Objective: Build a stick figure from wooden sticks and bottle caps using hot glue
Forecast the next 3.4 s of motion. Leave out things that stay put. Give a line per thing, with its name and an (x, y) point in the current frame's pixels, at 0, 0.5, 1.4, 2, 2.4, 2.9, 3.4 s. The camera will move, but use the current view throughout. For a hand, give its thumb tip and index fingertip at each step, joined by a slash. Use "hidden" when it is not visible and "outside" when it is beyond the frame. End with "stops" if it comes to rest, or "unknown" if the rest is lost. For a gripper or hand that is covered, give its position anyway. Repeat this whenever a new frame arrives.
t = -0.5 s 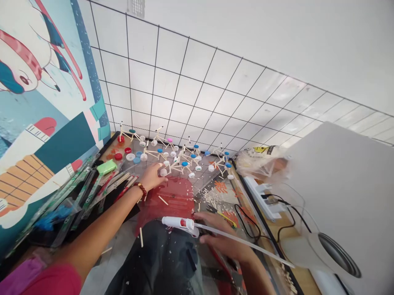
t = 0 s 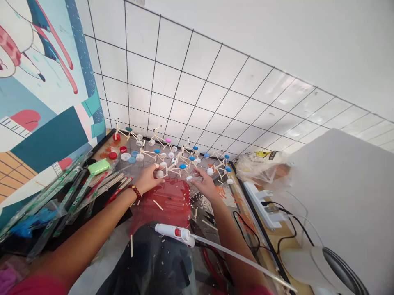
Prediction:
left hand: (164, 180)/(162, 170) (163, 179)/(164, 165) (163, 180)/(164, 164) (163, 181)/(164, 164) (162, 177)/(163, 164) (161, 178)/(161, 163) (163, 179)/(160, 162)
right hand: (190, 180)/(192, 169) (185, 175)/(183, 175) (184, 173)/(182, 174) (199, 172)/(196, 170) (190, 179)/(188, 177) (188, 183)/(186, 180) (195, 183)/(193, 179)

